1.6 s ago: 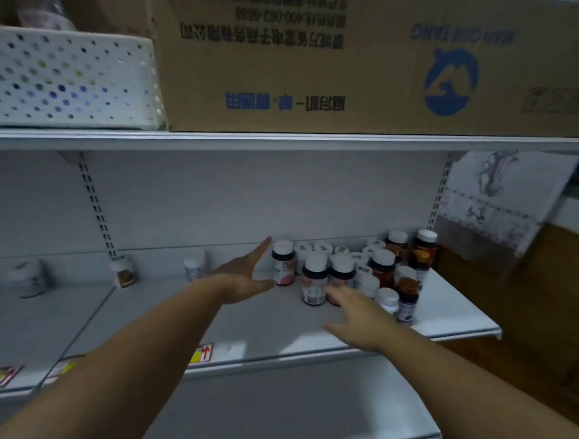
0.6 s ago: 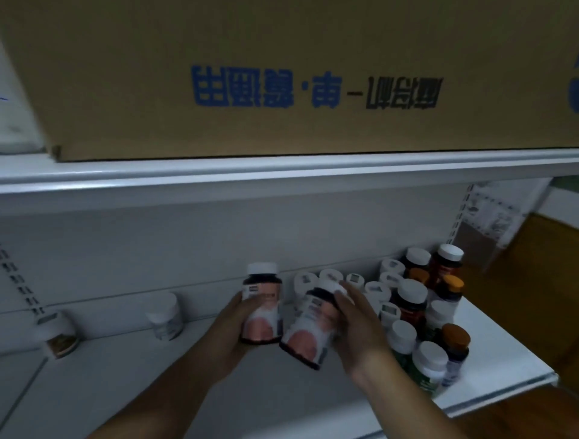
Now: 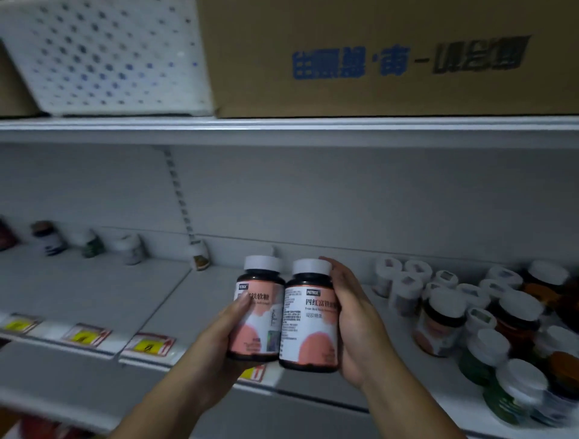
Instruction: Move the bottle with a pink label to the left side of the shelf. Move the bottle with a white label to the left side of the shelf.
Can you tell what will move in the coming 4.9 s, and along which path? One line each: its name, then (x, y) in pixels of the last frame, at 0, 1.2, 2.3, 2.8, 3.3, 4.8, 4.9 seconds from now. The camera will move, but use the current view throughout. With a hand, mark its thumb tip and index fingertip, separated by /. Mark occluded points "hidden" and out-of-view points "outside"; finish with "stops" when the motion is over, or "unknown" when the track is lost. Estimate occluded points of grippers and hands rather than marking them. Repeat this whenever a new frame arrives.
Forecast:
dark bottle with pink label: (257, 310) outside hidden outside hidden hidden hidden
dark bottle with pink label: (310, 316) outside outside outside hidden hidden hidden
left hand: (263, 302)/(282, 302) outside unknown
right hand: (331, 271)/(316, 263) outside outside outside outside (404, 279)/(408, 271) (400, 281)/(403, 268)

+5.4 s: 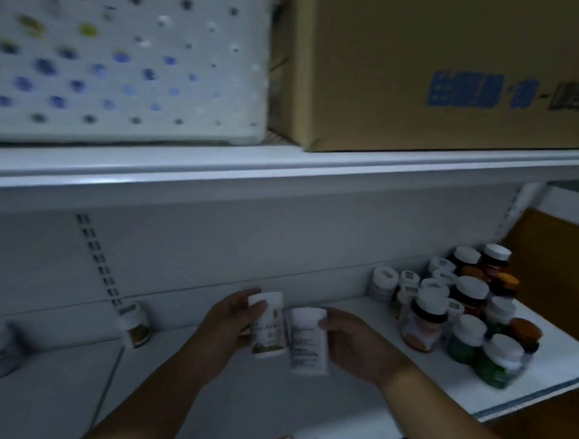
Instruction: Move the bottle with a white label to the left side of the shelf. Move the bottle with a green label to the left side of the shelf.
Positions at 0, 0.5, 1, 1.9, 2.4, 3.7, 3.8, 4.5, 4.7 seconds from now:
white bottle with white and gold label: (268, 324) (177, 375) (201, 360) (236, 325) stops
white bottle with white and gold label: (308, 340) (224, 378) (281, 343) (264, 303) stops
white bottle with green label: (466, 338) (466, 338) (466, 338) (466, 338) (466, 338) (287, 340) (236, 351) outside outside
white bottle with green label: (498, 360) (498, 360) (498, 360) (498, 360) (498, 360) (322, 337) (273, 345) outside outside
left hand: (264, 307)/(267, 293) (163, 356)/(189, 342) (192, 342)/(198, 328) (282, 302)/(277, 277) (450, 341)/(454, 341) (271, 322)/(279, 307) (221, 332)/(232, 316) outside outside
right hand: (312, 329)/(298, 313) (224, 363)/(214, 354) (282, 326)/(267, 328) (307, 306)/(313, 288) (504, 368)/(523, 362) (318, 361)/(315, 345) (270, 361)/(273, 351) outside outside

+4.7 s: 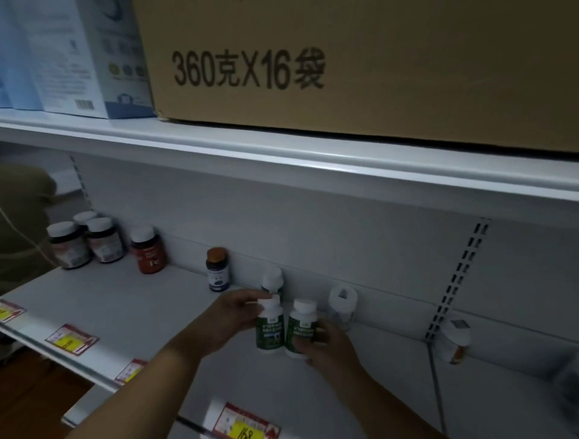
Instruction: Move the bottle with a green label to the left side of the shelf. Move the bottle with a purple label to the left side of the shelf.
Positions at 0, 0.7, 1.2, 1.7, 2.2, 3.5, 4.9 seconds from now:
dark bottle with pink label: outside outside outside outside outside outside (278, 397)
white bottle with green label: (270, 324) (262, 303) stops
white bottle with green label: (301, 329) (296, 299) (294, 294) stops
left hand: (261, 307)/(270, 299) (261, 314)/(264, 282) (297, 300)/(286, 260) outside outside outside (291, 415)/(278, 391)
right hand: (290, 342)/(299, 327) (279, 309)/(297, 301) (304, 349)/(310, 313) outside outside outside (321, 393)/(318, 386)

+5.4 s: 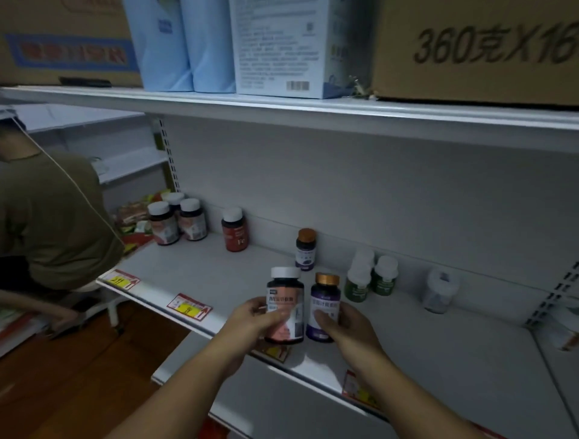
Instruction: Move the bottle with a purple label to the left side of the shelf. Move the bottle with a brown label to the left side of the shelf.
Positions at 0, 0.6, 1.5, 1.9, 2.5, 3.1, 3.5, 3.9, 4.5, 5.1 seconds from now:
dark bottle with pink label: (285, 306) (242, 264) (172, 223) (173, 217) hidden hidden hidden hidden hidden hidden
orange-capped bottle with purple label: (324, 308) (323, 253) stops
left hand: (285, 311)/(283, 301) (246, 271)/(244, 264) (162, 226)/(174, 215) (166, 234)/(173, 219) (332, 280)/(338, 277) outside unknown
right hand: (314, 309)/(315, 304) (310, 257)/(324, 255) (167, 239)/(184, 233) (162, 236)/(182, 232) (305, 326)/(325, 281) unknown

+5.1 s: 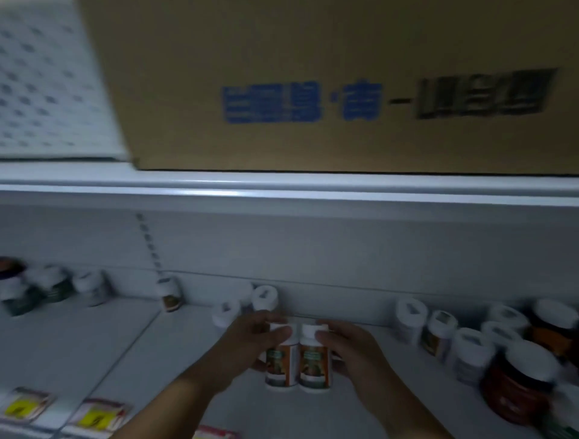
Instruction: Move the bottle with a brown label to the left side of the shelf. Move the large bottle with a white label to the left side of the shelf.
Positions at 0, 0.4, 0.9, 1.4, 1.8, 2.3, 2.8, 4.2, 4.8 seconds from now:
small white bottle with brown label: (281, 357) (157, 327) (156, 308) (157, 303) stops
small white bottle with brown label: (315, 358) (177, 327) (184, 296) (184, 290) stops
small white bottle with brown label: (439, 333) (439, 333) (439, 333) (439, 333) (439, 333) (437, 332) (387, 330) (169, 319) hidden
white bottle with white and gold label: (410, 320) (410, 320) (410, 320) (410, 320) (410, 320) (410, 317) (344, 325) (108, 336) (146, 322)
left hand: (288, 325)/(290, 320) (154, 301)/(160, 298) (150, 306)/(142, 299) (183, 288)/(223, 265) (362, 357)/(372, 324) (421, 335)/(416, 309) (346, 305)/(354, 301) (88, 313)/(125, 307) (131, 303)/(153, 298)
right hand: (314, 338)/(310, 333) (178, 307)/(176, 301) (185, 289)/(188, 285) (228, 312)/(246, 285) (381, 403)/(401, 376) (452, 329)/(453, 318) (395, 308)/(393, 304) (168, 302)/(168, 300) (133, 318)/(151, 311)

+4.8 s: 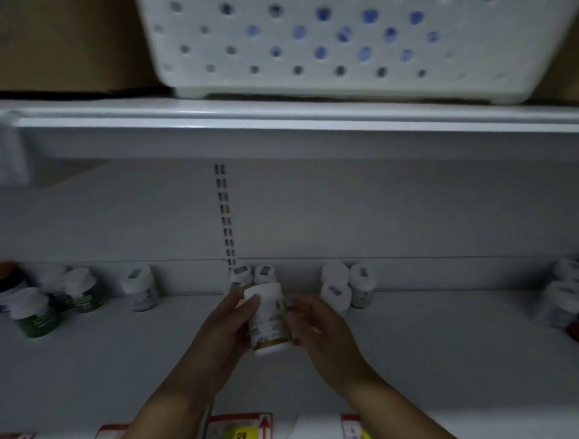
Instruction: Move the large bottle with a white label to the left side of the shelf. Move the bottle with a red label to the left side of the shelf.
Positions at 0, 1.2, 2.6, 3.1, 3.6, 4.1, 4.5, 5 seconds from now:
white bottle with white and gold label: (267, 319) hidden (364, 302) (364, 302) (364, 302) hidden hidden hidden
white bottle with white and grey label: (558, 303) (560, 303) (354, 391) (158, 417) (164, 285) (44, 297) outside hidden
dark bottle with red Fe label: outside outside (386, 375) (251, 402) (217, 337) (32, 318) outside outside
left hand: (262, 299)/(270, 291) (578, 334)/(566, 300) (366, 397)/(379, 376) (142, 411)/(148, 356) (161, 299)/(171, 272) outside outside outside
right hand: (287, 316)/(284, 305) outside (403, 322)/(368, 339) (240, 346)/(216, 364) (203, 283)/(204, 286) outside/(13, 263) outside outside

